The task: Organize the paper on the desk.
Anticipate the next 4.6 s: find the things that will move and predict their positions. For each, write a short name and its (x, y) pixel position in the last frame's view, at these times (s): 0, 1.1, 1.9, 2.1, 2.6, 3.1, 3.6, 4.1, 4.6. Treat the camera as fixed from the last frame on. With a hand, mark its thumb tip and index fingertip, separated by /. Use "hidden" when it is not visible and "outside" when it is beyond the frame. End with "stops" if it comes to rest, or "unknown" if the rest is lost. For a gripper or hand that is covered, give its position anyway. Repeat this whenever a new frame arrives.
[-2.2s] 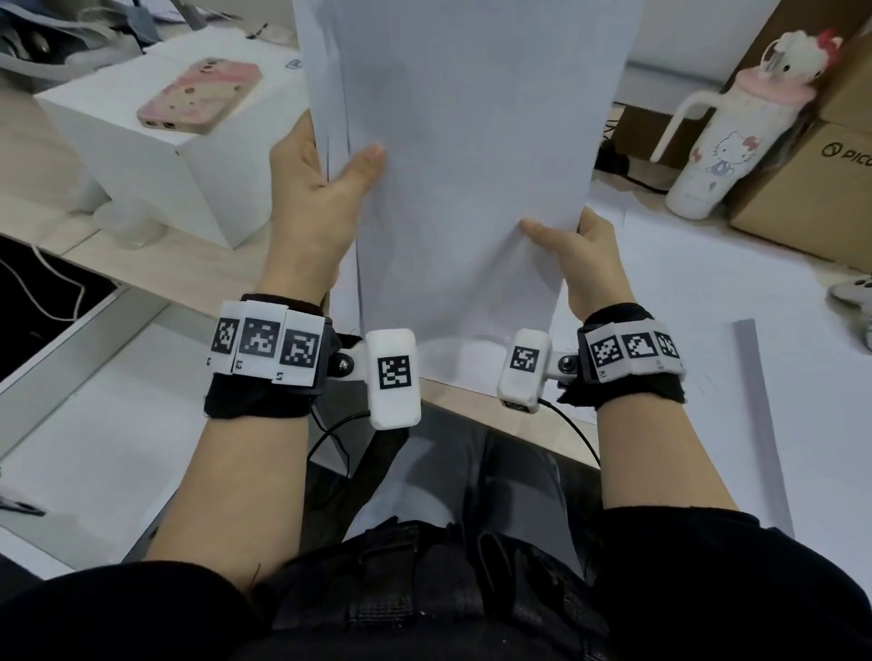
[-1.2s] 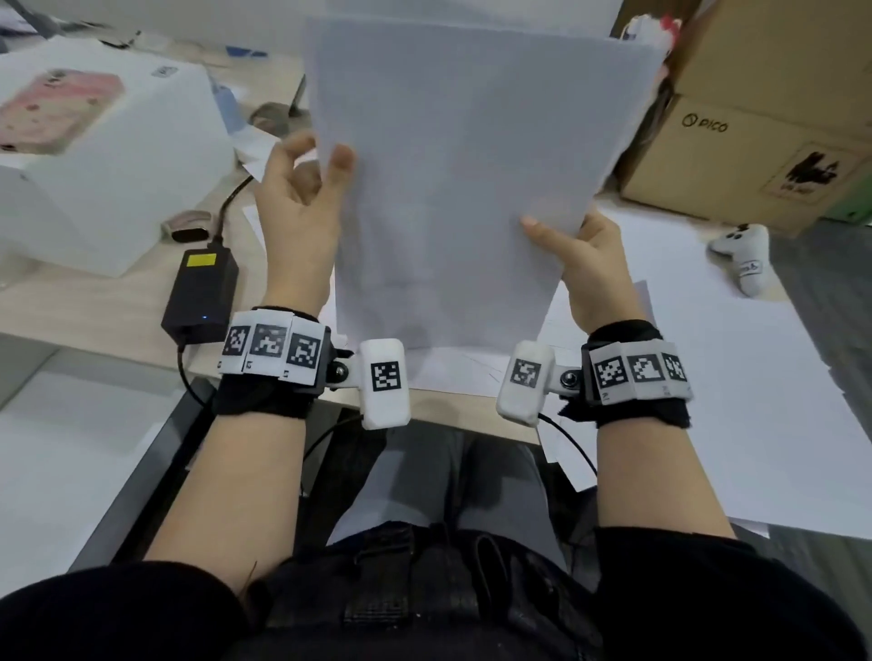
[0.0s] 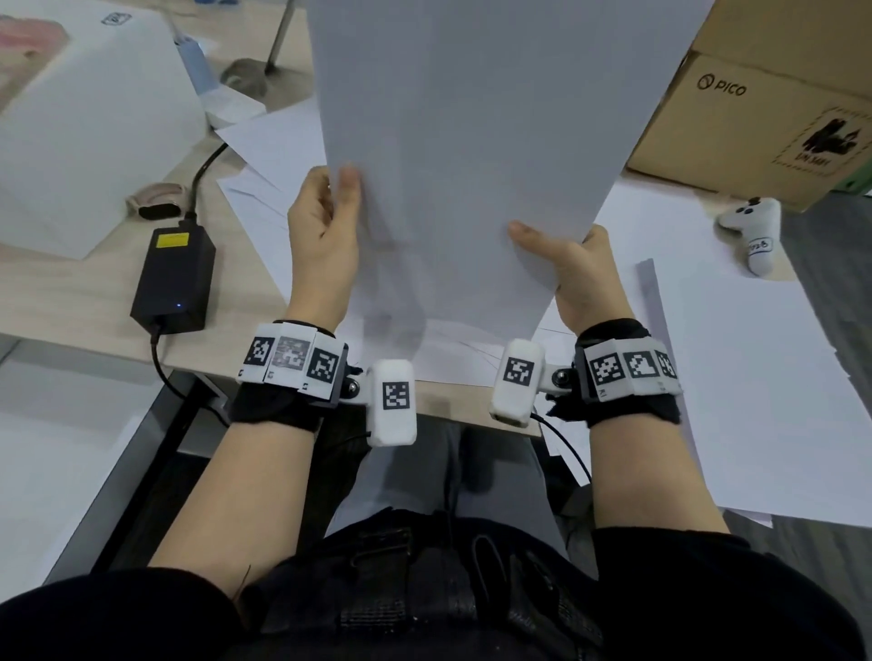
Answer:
stack of white paper: (477, 157) (420, 211) (429, 202) (433, 201) (425, 227) (437, 208) (521, 227) (549, 153) (449, 176)
bunch of white paper sheets: (279, 153) (293, 151) (296, 114) (284, 126) (281, 122) (259, 111) (363, 143) (380, 167) (417, 171)
left hand: (351, 162)/(362, 185) (311, 224)/(304, 218) (279, 150)/(288, 172) (284, 183)/(282, 166) (263, 163)/(260, 146) (233, 96)/(227, 67) (267, 105)/(256, 70) (291, 184)/(289, 153) (332, 200)/(326, 176)
right hand: (507, 235)/(514, 219) (457, 234)/(472, 235) (464, 237)/(481, 234) (469, 238)/(479, 235) (461, 255)/(474, 257) (472, 258)/(484, 254) (506, 263)/(512, 254) (529, 257)/(528, 257) (525, 234)/(517, 246)

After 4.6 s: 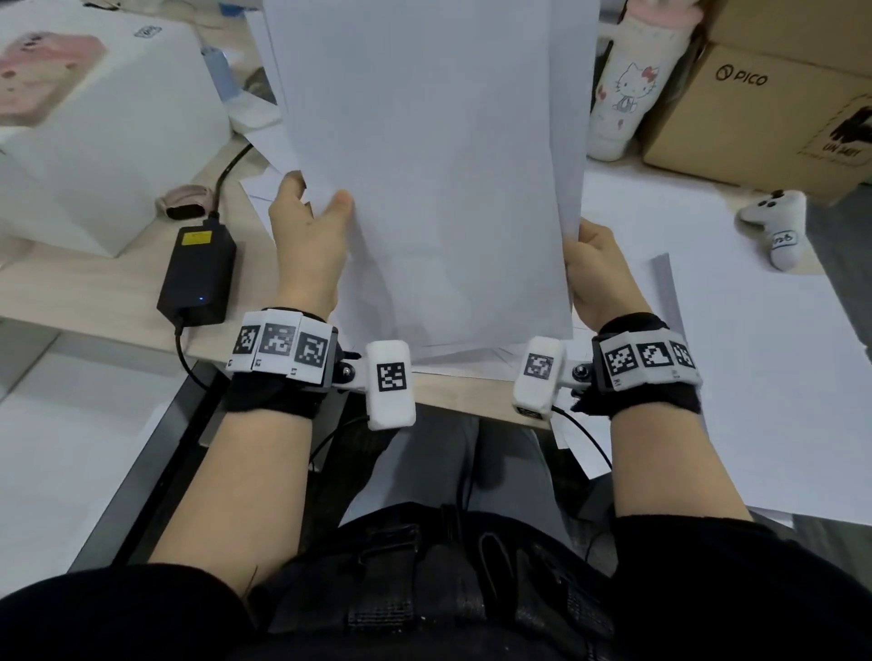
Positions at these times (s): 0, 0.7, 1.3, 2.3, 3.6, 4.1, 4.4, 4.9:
stack of white paper: (456, 170) (485, 110) (485, 143) (498, 152) (443, 204) stops
bunch of white paper sheets: (270, 153) (270, 153) (270, 153) (270, 153) (270, 153) (319, 104) (315, 82) (284, 37)
left hand: (343, 196)/(338, 173) (365, 146)/(325, 95) (355, 127)/(355, 126) (368, 167)/(387, 168) (326, 200)/(265, 198) (304, 194)/(245, 182) (347, 190)/(338, 193) (272, 144)/(282, 151)
right hand: (533, 227)/(525, 239) (551, 203)/(558, 168) (544, 201)/(553, 174) (511, 244)/(522, 217) (486, 223)/(495, 227) (487, 225)/(496, 230) (485, 224)/(492, 231) (483, 221)/(490, 224)

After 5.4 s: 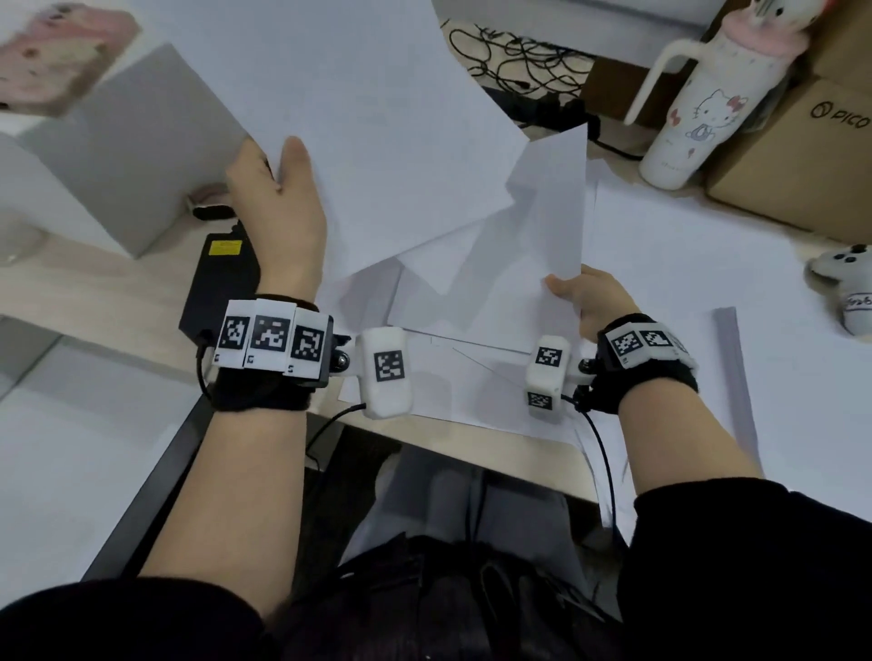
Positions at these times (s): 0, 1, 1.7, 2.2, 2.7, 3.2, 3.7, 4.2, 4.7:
stack of white paper: (497, 259) (544, 273) (549, 197) (597, 191) (612, 186) (613, 189) (588, 192) (549, 194) (506, 267)
bunch of white paper sheets: (361, 116) (525, 282) (587, 220) hidden hidden hidden hidden hidden hidden
left hand: (294, 140)/(291, 166) (411, 274)/(415, 279) (425, 214)/(414, 182) (503, 195)/(436, 157) (500, 147)/(450, 112) (481, 175)/(466, 157) (466, 204)/(463, 188) (376, 257)/(325, 257) (369, 283)/(305, 268)
right hand: (542, 281)/(542, 273) (610, 335)/(598, 315) (607, 296)/(607, 278) (619, 279)/(638, 242) (654, 235)/(682, 216) (627, 266)/(644, 241) (596, 286)/(607, 263) (565, 285)/(570, 281) (542, 303)/(572, 303)

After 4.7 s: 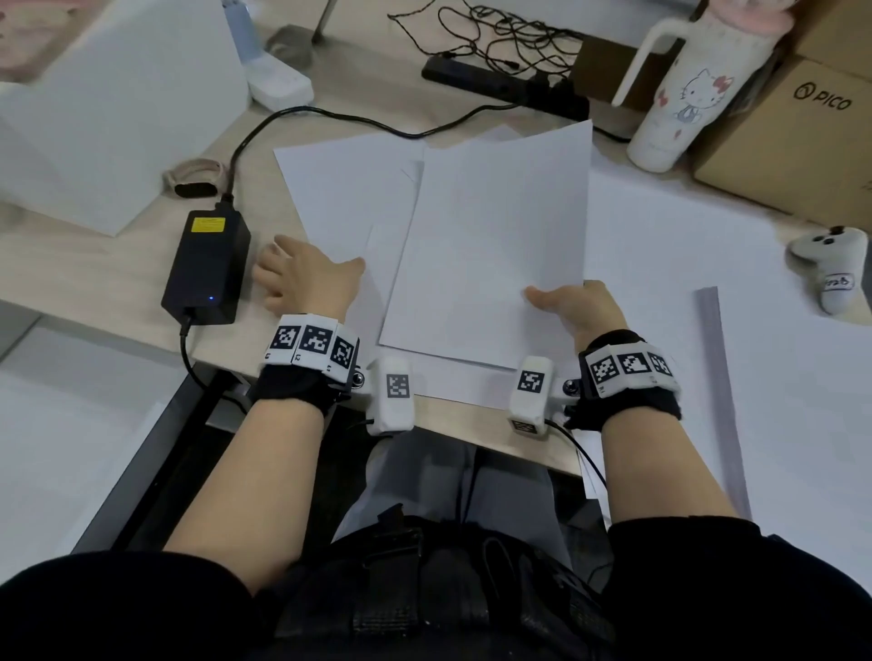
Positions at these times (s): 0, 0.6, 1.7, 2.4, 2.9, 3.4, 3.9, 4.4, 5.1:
stack of white paper: (493, 248) (491, 246) (500, 258) (530, 218) (571, 168) (620, 201) (593, 217) (595, 268) (583, 315)
few white paper sheets: (352, 204) (367, 192) (366, 107) (567, 254) (675, 223) hidden hidden hidden hidden
white paper sheet: hidden hidden hidden hidden hidden (388, 312) (388, 312) (388, 312) (464, 316)
left hand: (355, 263)/(290, 248) (340, 263)/(337, 259) (261, 60)/outside (392, 230)/(389, 210) (422, 203)/(426, 179) (511, 206)/(494, 176) (448, 204)/(479, 209) (441, 291)/(413, 283) (486, 328)/(459, 290)
right hand: (529, 283)/(558, 284) (529, 284)/(559, 285) (542, 308)/(545, 295) (577, 304)/(570, 284) (625, 258)/(618, 238) (638, 272)/(660, 258) (599, 301)/(612, 280) (623, 327)/(644, 314) (616, 355)/(655, 355)

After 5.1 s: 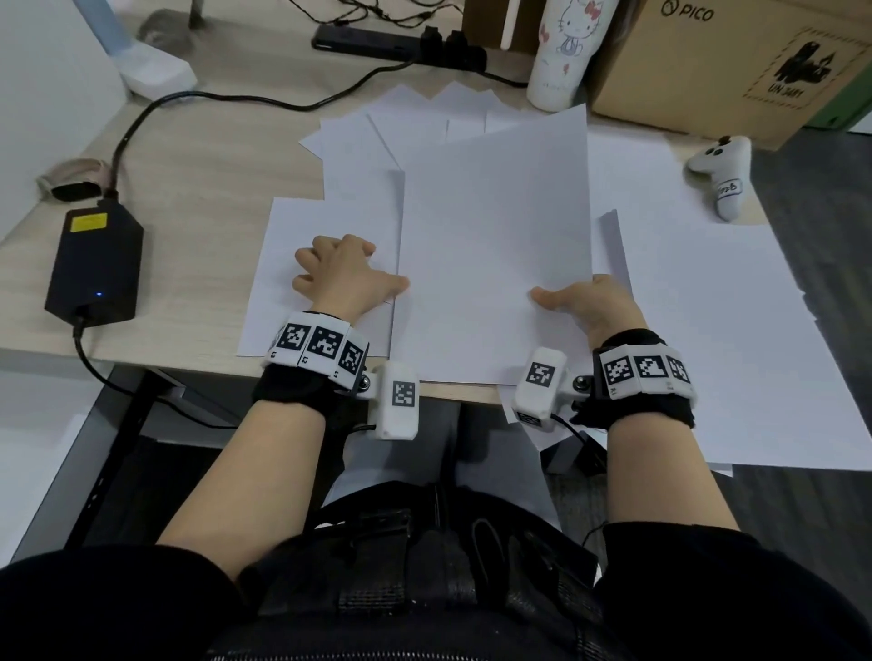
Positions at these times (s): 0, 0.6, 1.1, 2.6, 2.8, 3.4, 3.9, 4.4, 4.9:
stack of white paper: (493, 256) (503, 246) (490, 221) (404, 130) (412, 111) (487, 109) (503, 113) (499, 111) (478, 170)
white paper sheet: (334, 259) (363, 215) (328, 169) (215, 158) (183, 117) hidden hidden hidden hidden
left hand: (398, 283)/(369, 252) (324, 197)/(301, 180) (304, 236)/(304, 222) (241, 191)/(233, 172) (279, 155)/(276, 139) (340, 106)/(371, 147) (362, 125)/(367, 154) (360, 135)/(393, 140) (350, 223)/(328, 209)
right hand: (525, 288)/(569, 284) (544, 280)/(574, 280) (523, 261)/(558, 266) (475, 212)/(469, 178) (499, 195)/(494, 166) (536, 187)/(544, 174) (510, 222)/(528, 188) (507, 215)/(520, 190) (512, 208)/(535, 207)

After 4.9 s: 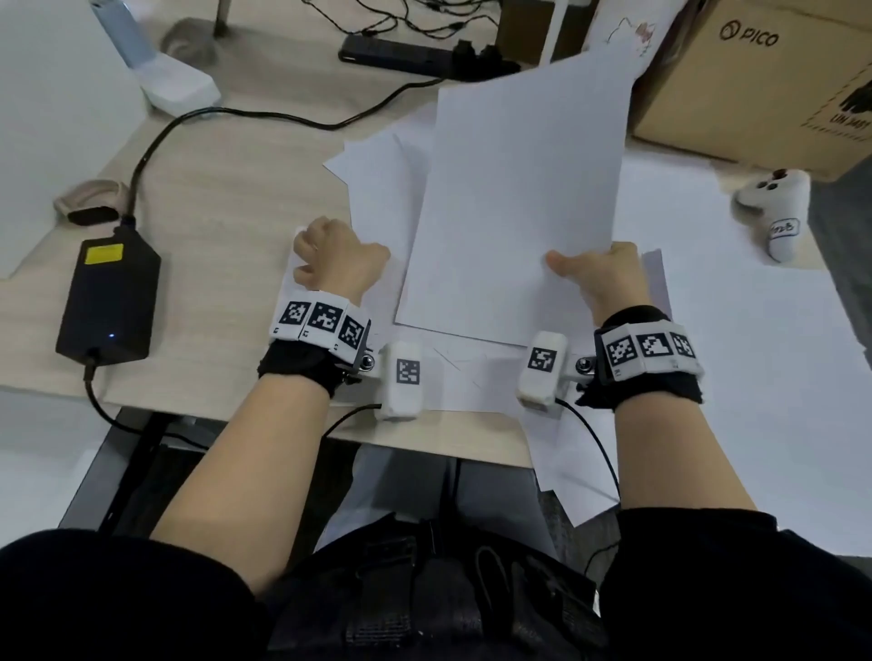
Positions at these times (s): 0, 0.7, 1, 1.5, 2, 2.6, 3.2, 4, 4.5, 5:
stack of white paper: (515, 204) (500, 214) (498, 217) (522, 239) (448, 222) (503, 143) (538, 169) (539, 179) (535, 221) (534, 221)
white paper sheet: (384, 198) (389, 177) (322, 137) (381, 145) (412, 206) (503, 143) hidden hidden hidden hidden
few white paper sheets: (338, 166) (338, 166) (338, 166) (338, 166) (338, 166) (338, 166) (338, 166) (338, 166) (423, 150) (434, 114)
left hand: (376, 257)/(353, 239) (384, 218)/(390, 194) (276, 175)/(278, 145) (286, 185)/(293, 159) (322, 242)/(328, 236) (361, 162)/(338, 129) (385, 172)/(394, 152) (406, 198)/(421, 218) (449, 211)/(424, 189) (452, 181)/(427, 188)
right hand: (551, 248)/(575, 245) (535, 248)/(564, 249) (531, 258)/(549, 250) (519, 269)/(520, 258) (508, 274)/(489, 259) (572, 229)/(573, 204) (554, 266)/(568, 236) (570, 239)/(578, 234) (584, 243)/(626, 246) (581, 254)/(610, 257)

